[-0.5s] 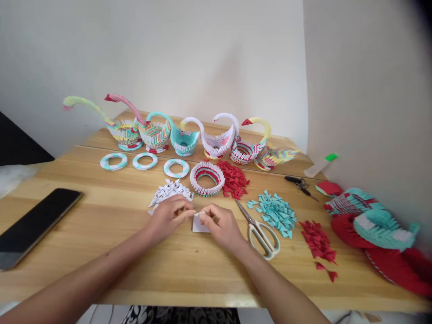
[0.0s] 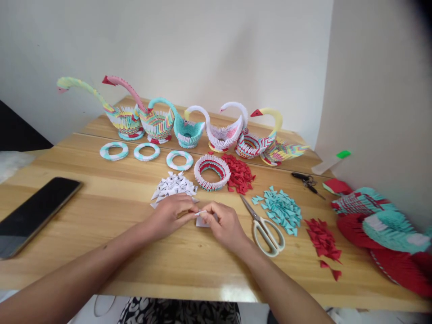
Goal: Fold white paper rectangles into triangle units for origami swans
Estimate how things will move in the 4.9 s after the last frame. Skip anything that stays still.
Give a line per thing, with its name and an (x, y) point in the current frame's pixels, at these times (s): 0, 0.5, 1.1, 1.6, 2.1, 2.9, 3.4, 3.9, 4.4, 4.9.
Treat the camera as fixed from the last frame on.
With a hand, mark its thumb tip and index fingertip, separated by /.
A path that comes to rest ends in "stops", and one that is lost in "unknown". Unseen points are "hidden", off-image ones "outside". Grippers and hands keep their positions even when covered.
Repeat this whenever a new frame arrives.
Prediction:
left hand: (199, 214)/(197, 216) (196, 210)/(194, 216) (196, 208)/(195, 213) (193, 205)/(192, 211) (194, 208)/(194, 214) stops
right hand: (202, 212)/(202, 220) (200, 212)/(198, 213) (205, 211)/(201, 213) (330, 140)/(328, 130) unknown

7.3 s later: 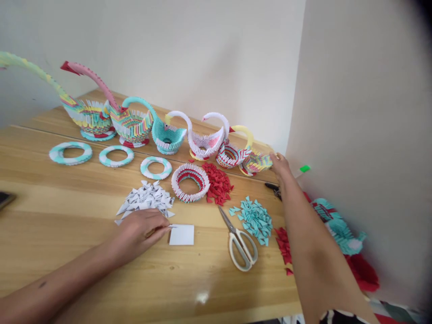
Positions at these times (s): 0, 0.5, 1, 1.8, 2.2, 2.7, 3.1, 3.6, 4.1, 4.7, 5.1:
small white paper piece: (173, 227) (171, 221) (169, 221) (171, 223) (172, 223) (174, 219) (172, 216) (170, 220) (171, 225) stops
left hand: (168, 225)/(165, 232) (166, 222)/(164, 226) (167, 223)/(166, 227) (168, 224)/(166, 230) (169, 224)/(166, 230) (168, 222)/(164, 230) (165, 222)/(163, 228) (167, 221)/(168, 225) stops

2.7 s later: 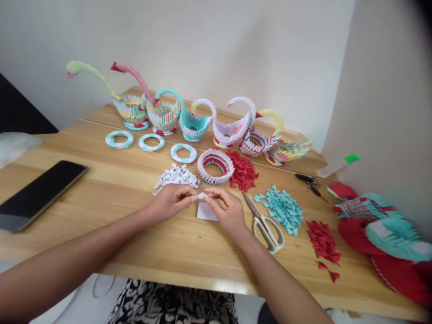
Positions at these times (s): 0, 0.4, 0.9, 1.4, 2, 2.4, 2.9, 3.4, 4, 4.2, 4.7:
left hand: (196, 197)/(192, 204) (194, 196)/(192, 201) (195, 196)/(196, 200) (196, 200)/(198, 199) (197, 202)/(198, 199) (198, 198)/(196, 201) (201, 197)/(196, 200) (199, 200)/(198, 191) (199, 199)/(199, 199) stops

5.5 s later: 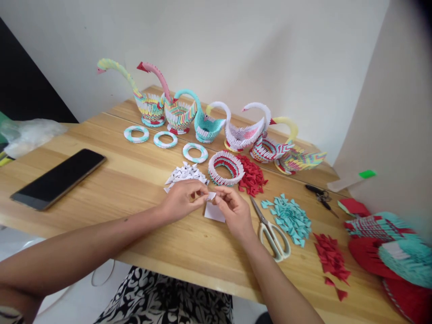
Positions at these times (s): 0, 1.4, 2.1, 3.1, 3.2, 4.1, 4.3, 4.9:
small white paper piece: (211, 195) (206, 189) (203, 194) (208, 205) (207, 201) (214, 196) stops
left hand: (207, 195)/(208, 199) (205, 190)/(212, 185) (198, 194)/(213, 188) (207, 202)/(218, 192) (207, 200)/(217, 189) (207, 200)/(219, 186) (209, 197)/(213, 178) (212, 201)/(215, 198)
right hand: (216, 198)/(213, 190) (218, 202)/(205, 188) (213, 200)/(209, 195) (211, 204)/(208, 205) (212, 202)/(209, 203) (215, 198)/(216, 193) (216, 196)/(216, 193) (217, 197)/(217, 198)

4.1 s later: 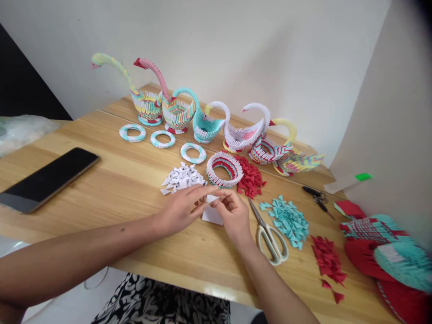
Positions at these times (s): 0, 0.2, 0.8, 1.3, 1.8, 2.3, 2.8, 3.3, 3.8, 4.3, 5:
left hand: (205, 202)/(218, 188) (207, 199)/(212, 180) (210, 204)/(213, 200) (208, 196)/(209, 200) (206, 198)/(205, 204) (205, 196)/(205, 203) (210, 201)/(206, 202) (211, 205)/(208, 204) (208, 202)/(207, 207) (209, 201)/(205, 207) (208, 198)/(201, 208)
right hand: (214, 200)/(215, 195) (214, 199)/(215, 196) (215, 199)/(216, 200) (210, 202)/(208, 190) (213, 198)/(210, 199) (212, 201)/(210, 202) (213, 201)/(211, 200) (213, 200)/(213, 202) (215, 199)/(210, 201) (214, 201)/(208, 202) (213, 200)/(207, 198)

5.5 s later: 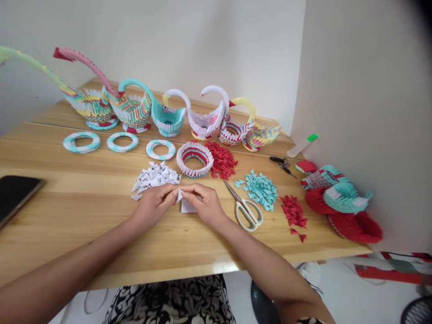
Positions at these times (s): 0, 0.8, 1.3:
left hand: (178, 191)/(173, 203) (181, 197)/(181, 197) (183, 194)/(182, 193)

